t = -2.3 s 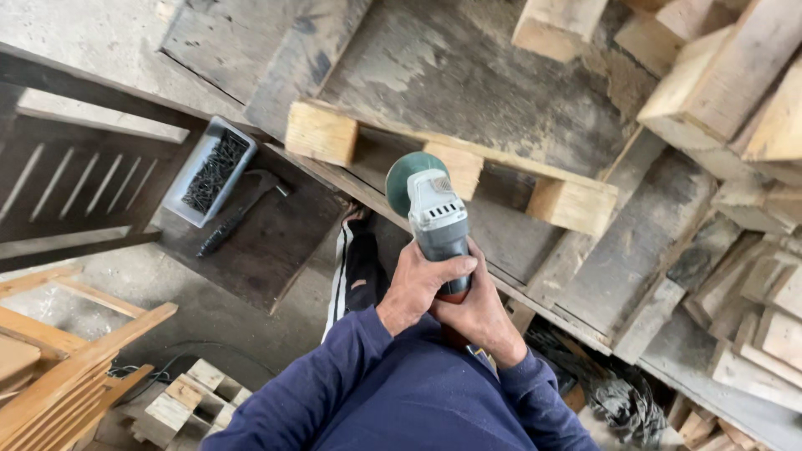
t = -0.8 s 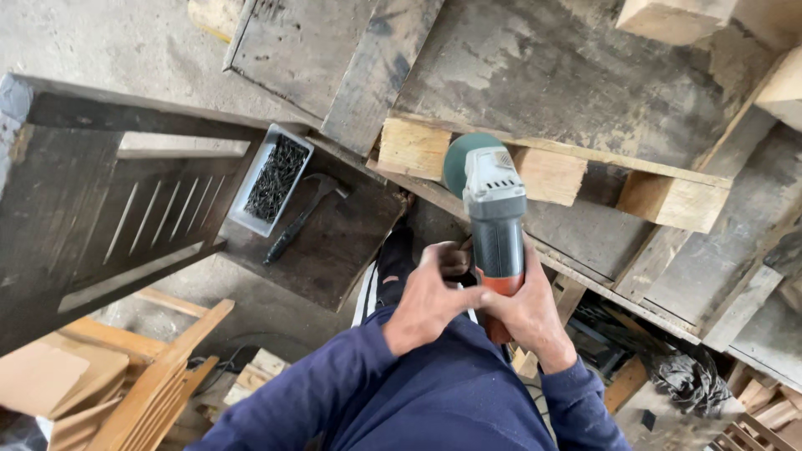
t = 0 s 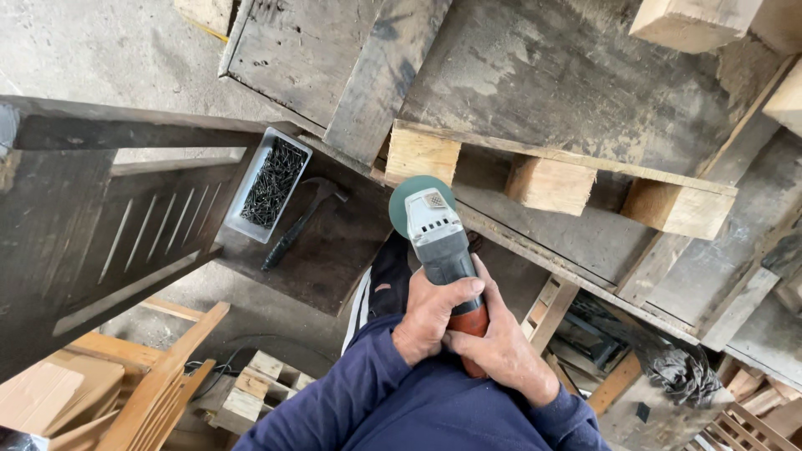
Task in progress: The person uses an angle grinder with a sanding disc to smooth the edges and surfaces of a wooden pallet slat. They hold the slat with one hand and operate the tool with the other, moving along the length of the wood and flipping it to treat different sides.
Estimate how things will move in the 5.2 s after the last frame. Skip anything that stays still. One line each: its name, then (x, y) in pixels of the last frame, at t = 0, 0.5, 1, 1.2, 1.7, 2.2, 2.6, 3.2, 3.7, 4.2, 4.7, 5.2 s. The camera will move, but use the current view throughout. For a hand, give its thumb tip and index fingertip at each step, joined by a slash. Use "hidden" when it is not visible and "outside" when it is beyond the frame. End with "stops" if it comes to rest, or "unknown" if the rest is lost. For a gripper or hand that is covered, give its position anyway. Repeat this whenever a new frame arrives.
angle grinder with green sanding disc: (445, 261) (455, 235) (435, 246) (427, 211) (427, 209) (469, 199) (487, 207) (544, 219) (567, 220) (503, 203) (584, 233) (625, 235)
left hand: (474, 275)/(466, 254) (484, 268)/(479, 252) (464, 250)/(460, 233) (454, 232)/(453, 221) (454, 217)/(455, 207) (496, 223)/(493, 213) (516, 226)/(511, 218) (571, 239)/(564, 230) (595, 239)/(590, 238) (529, 218)/(526, 212) (616, 251)/(604, 243) (654, 256)/(642, 250)
right hand: (444, 331)/(472, 247) (450, 315)/(486, 244) (430, 310)/(462, 232) (425, 289)/(459, 214) (421, 273)/(457, 201) (456, 271)/(499, 204) (476, 273)/(517, 211) (528, 281)/(567, 226) (545, 281)/(593, 225) (499, 273)/(533, 202) (572, 291)/(608, 237) (604, 292)/(649, 242)

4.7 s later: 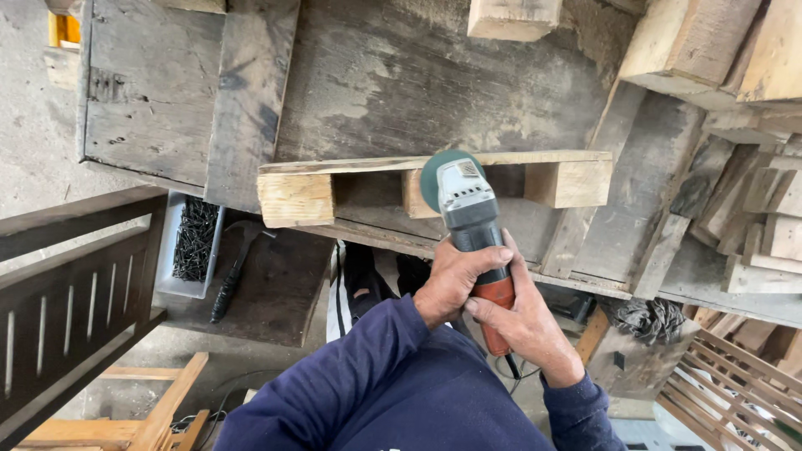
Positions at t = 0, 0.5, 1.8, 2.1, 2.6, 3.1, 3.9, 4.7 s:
angle grinder with green sanding disc: (476, 238) (516, 229) (419, 233) (446, 237) (514, 236) (405, 228) (416, 225) (368, 259)
left hand: (504, 252)/(499, 241) (541, 246)/(537, 238) (447, 244)/(444, 231) (474, 248)/(468, 232) (542, 252)/(536, 242) (433, 237)/(431, 224) (440, 235)/(440, 222) (392, 256)/(391, 241)
right hand: (470, 300)/(503, 233) (504, 291)/(543, 228) (423, 302)/(448, 223) (445, 304)/(472, 227) (499, 294)/(534, 234) (408, 297)/(432, 216) (417, 292)/(448, 217) (375, 320)/(391, 238)

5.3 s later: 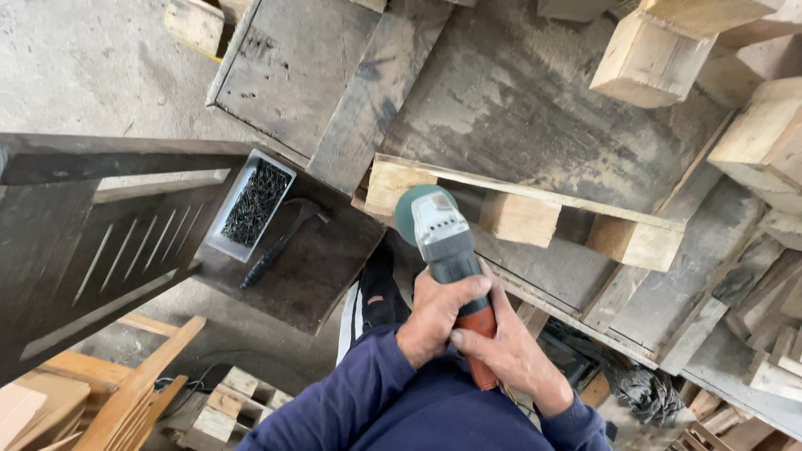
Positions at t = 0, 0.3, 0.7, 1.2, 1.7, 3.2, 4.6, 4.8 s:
angle grinder with green sanding disc: (454, 268) (454, 253) (457, 267) (445, 247) (426, 250) (410, 256) (449, 266) (448, 261)
left hand: (484, 265)/(481, 254) (483, 264)/(481, 251) (486, 265)/(484, 252) (472, 266)/(472, 256) (455, 261)/(454, 248) (439, 259)/(440, 248) (480, 282)/(474, 265) (475, 288)/(472, 272)
right hand: (449, 321)/(477, 245) (452, 318)/(478, 252) (455, 322)/(474, 264) (449, 319)/(473, 250) (430, 320)/(453, 246) (422, 324)/(437, 241) (449, 335)/(469, 269) (448, 338)/(470, 271)

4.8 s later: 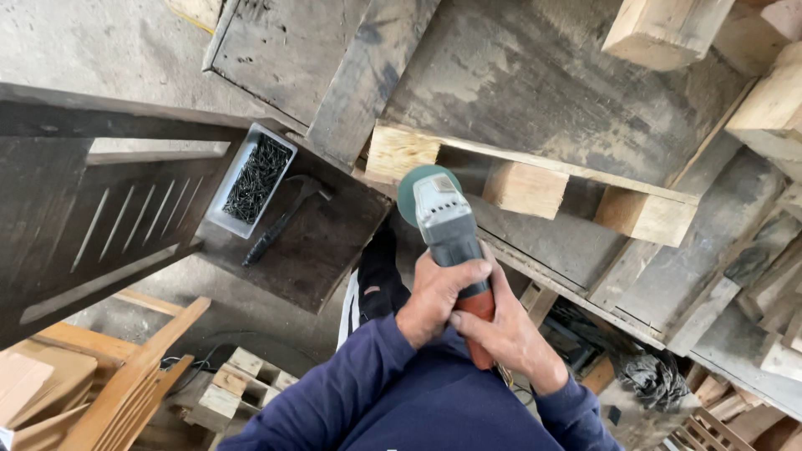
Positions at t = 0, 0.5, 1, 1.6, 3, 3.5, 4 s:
angle grinder with green sanding disc: (454, 249) (427, 256) (513, 280) (515, 266) (545, 261) (559, 267) (562, 286)
left hand: (481, 276)/(478, 261) (453, 274)/(449, 262) (541, 303)/(533, 285) (546, 286)/(538, 274) (572, 286)/(563, 276) (591, 291)/(580, 279) (593, 304)/(583, 291)
right hand: (453, 327)/(477, 261) (430, 327)/(454, 247) (495, 341)/(531, 281) (503, 327)/(528, 274) (530, 322)/(548, 279) (538, 322)/(569, 275) (549, 342)/(566, 295)

